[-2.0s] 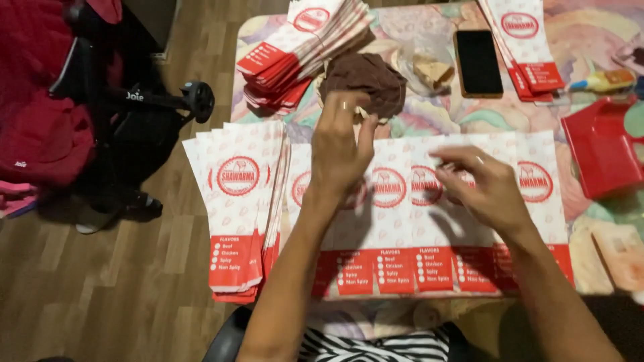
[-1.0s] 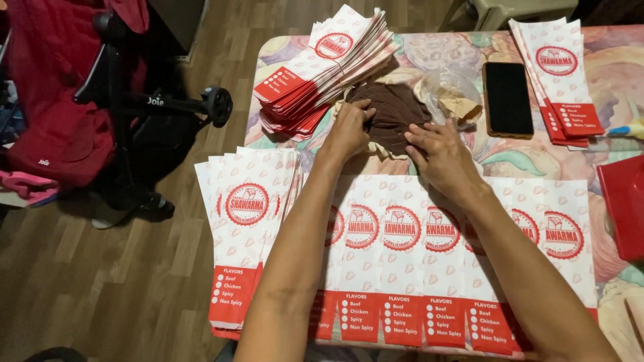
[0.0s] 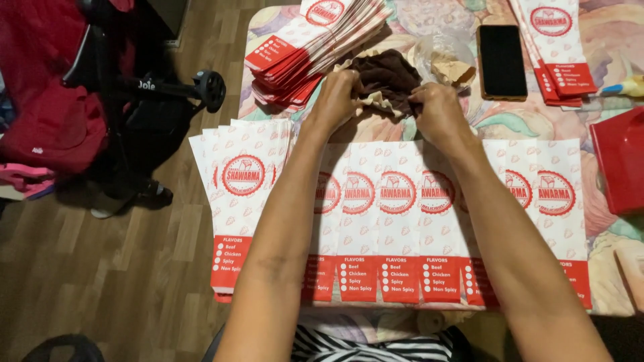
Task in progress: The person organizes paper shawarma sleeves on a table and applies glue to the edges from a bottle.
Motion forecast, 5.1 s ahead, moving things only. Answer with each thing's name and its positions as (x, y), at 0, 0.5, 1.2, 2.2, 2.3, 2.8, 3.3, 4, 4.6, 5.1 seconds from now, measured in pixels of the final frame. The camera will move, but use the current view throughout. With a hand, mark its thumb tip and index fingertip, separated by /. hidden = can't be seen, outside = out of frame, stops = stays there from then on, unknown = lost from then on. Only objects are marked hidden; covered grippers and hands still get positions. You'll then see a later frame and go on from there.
brown and cream cloth: (384, 80) (384, 85) (390, 81) (383, 95) stops
bunch of red and white shawarma sleeves: (431, 221) (431, 221) (431, 221) (437, 299) (439, 316) (436, 312) (479, 301) (466, 298) (521, 302) (462, 250)
left hand: (363, 102)/(364, 92) (359, 110)/(354, 103) (381, 88)/(364, 95) (353, 268)/(334, 239) (352, 262)/(334, 235) (405, 281)/(383, 245) (410, 232)/(390, 208) (419, 207)/(431, 196) (423, 214)/(429, 194) (422, 217)/(418, 196)
right hand: (419, 112)/(409, 105) (393, 124)/(388, 109) (518, 170)/(521, 153) (565, 248)/(590, 239) (553, 250)/(582, 226) (461, 253)/(451, 233) (457, 249)/(462, 218) (464, 252)/(445, 212) (512, 229)/(514, 219) (501, 275)/(516, 221)

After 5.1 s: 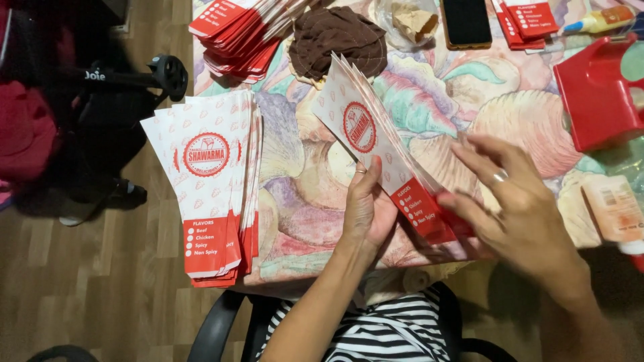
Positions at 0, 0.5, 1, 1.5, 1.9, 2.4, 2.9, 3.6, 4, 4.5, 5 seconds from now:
bunch of red and white shawarma sleeves: (382, 149) (392, 151) (409, 187) (398, 209) (393, 202) (391, 205) (393, 204) (390, 203) (389, 201) (387, 207) (377, 219)
left hand: (378, 160)/(376, 143) (400, 166)/(389, 148) (336, 189)/(309, 160) (343, 215)/(337, 174) (346, 205)/(336, 174) (345, 202)/(338, 175) (347, 200)/(336, 179) (346, 200)/(337, 179) (344, 205)/(335, 177) (335, 202)/(330, 179) (584, 301)/(551, 219)
right hand: (448, 199)/(457, 145) (410, 245)/(453, 188) (479, 209)/(491, 190) (470, 231)/(501, 191) (499, 214)/(502, 207) (498, 207)/(498, 203) (504, 202)/(501, 198) (479, 224)/(498, 177) (472, 214)/(499, 168) (477, 219)/(491, 206) (516, 275)/(549, 247)

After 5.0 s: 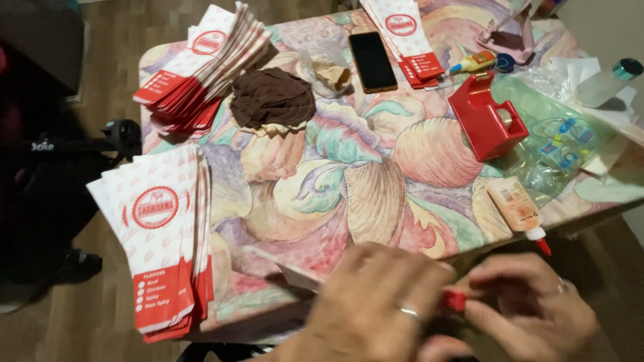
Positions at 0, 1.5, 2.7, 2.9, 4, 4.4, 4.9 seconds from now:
bunch of red and white shawarma sleeves: (317, 284) (405, 328) (344, 338) (386, 335) (362, 236) (432, 47) (405, 45)
red and white shawarma sleeve: hidden hidden hidden hidden hidden (167, 247) (180, 244)
left hand: (463, 352)/(446, 270) (416, 308)/(417, 293) (398, 298)/(395, 300) (432, 296)/(435, 281) (300, 244)/(300, 214) (206, 283)/(158, 272) (200, 303)/(172, 273)
right hand: (457, 310)/(477, 280) (498, 298)/(498, 293) (492, 298)/(474, 277) (447, 310)/(435, 264) (426, 231)/(423, 223) (480, 78)/(487, 70) (432, 65)/(459, 42)

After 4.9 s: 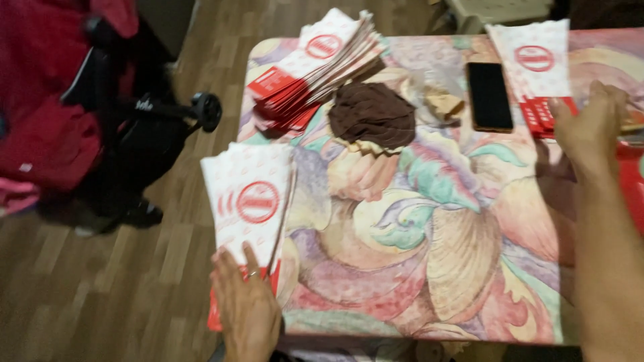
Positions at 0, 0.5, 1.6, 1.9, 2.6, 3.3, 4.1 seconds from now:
red and white shawarma sleeve: (256, 221) (359, 218) (446, 224) (448, 226) stops
red and white shawarma sleeve: hidden (336, 219) (382, 221) stops
red and white shawarma sleeve: hidden (320, 219) (336, 225) stops
left hand: (261, 281)/(243, 246) (407, 292)/(358, 245) (452, 321)/(450, 304) (456, 322)/(450, 297) (460, 326)/(458, 314) (452, 307)/(459, 304) (440, 328)/(429, 286)
right hand: (553, 101)/(595, 82) (409, 265)/(398, 238) (459, 327)/(460, 304) (466, 331)/(467, 308) (476, 335)/(472, 318) (486, 314)/(479, 313) (455, 320)/(456, 290)

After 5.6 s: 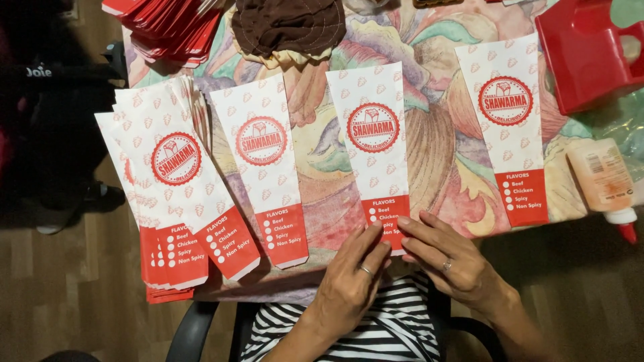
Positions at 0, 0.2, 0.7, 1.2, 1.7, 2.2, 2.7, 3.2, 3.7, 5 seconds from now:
red and white shawarma sleeve: (510, 131) (510, 131) (510, 131) (510, 131) (510, 131) (517, 135) (536, 136) (524, 125) stops
red and white shawarma sleeve: (378, 158) (377, 159) (378, 154) (380, 155) (386, 157) (457, 143) (486, 140) (478, 133) stops
red and white shawarma sleeve: (268, 171) (268, 171) (268, 171) (268, 171) (268, 171) (268, 171) (268, 171) (268, 171) (307, 160) (345, 166)
left hand: (386, 263)/(387, 243) (386, 263)/(384, 249) (388, 243)/(386, 235) (381, 242)/(384, 227) (395, 254)/(404, 228) (475, 239)/(476, 217) (507, 227)/(505, 212) (462, 232)/(468, 219) (402, 244)/(358, 195) (355, 261)/(351, 253)
right hand: (408, 261)/(404, 243) (413, 263)/(407, 248) (405, 244)/(408, 238) (418, 235)/(409, 229) (450, 234)/(443, 221) (535, 226)/(543, 206) (553, 221)/(556, 202) (555, 210)/(554, 196) (451, 218)/(449, 205) (373, 261)/(371, 246)

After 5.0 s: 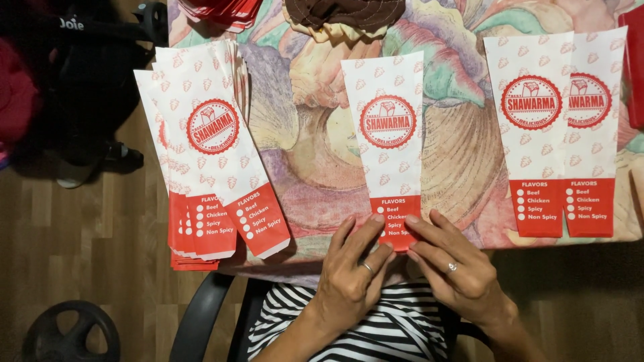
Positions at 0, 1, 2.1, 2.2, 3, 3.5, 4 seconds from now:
red and white shawarma sleeve: (390, 153) (424, 145) (485, 135) stops
red and white shawarma sleeve: (227, 157) (227, 157) (227, 157) (227, 157) (378, 155) (403, 143) (410, 144)
small batch of red and white shawarma sleeves: hidden hidden hidden hidden (294, 147) (307, 144) (307, 144)
left hand: (391, 254)/(388, 246) (421, 241)/(438, 212) (426, 238)/(434, 209) (315, 222)/(314, 175) (367, 185)/(347, 147) (386, 253)/(387, 229) (411, 252)/(409, 238)
right hand: (410, 257)/(411, 242) (537, 233)/(540, 216) (544, 224)/(557, 209) (543, 221)/(561, 207) (371, 266)/(377, 227) (406, 262)/(408, 216) (426, 254)/(425, 239)

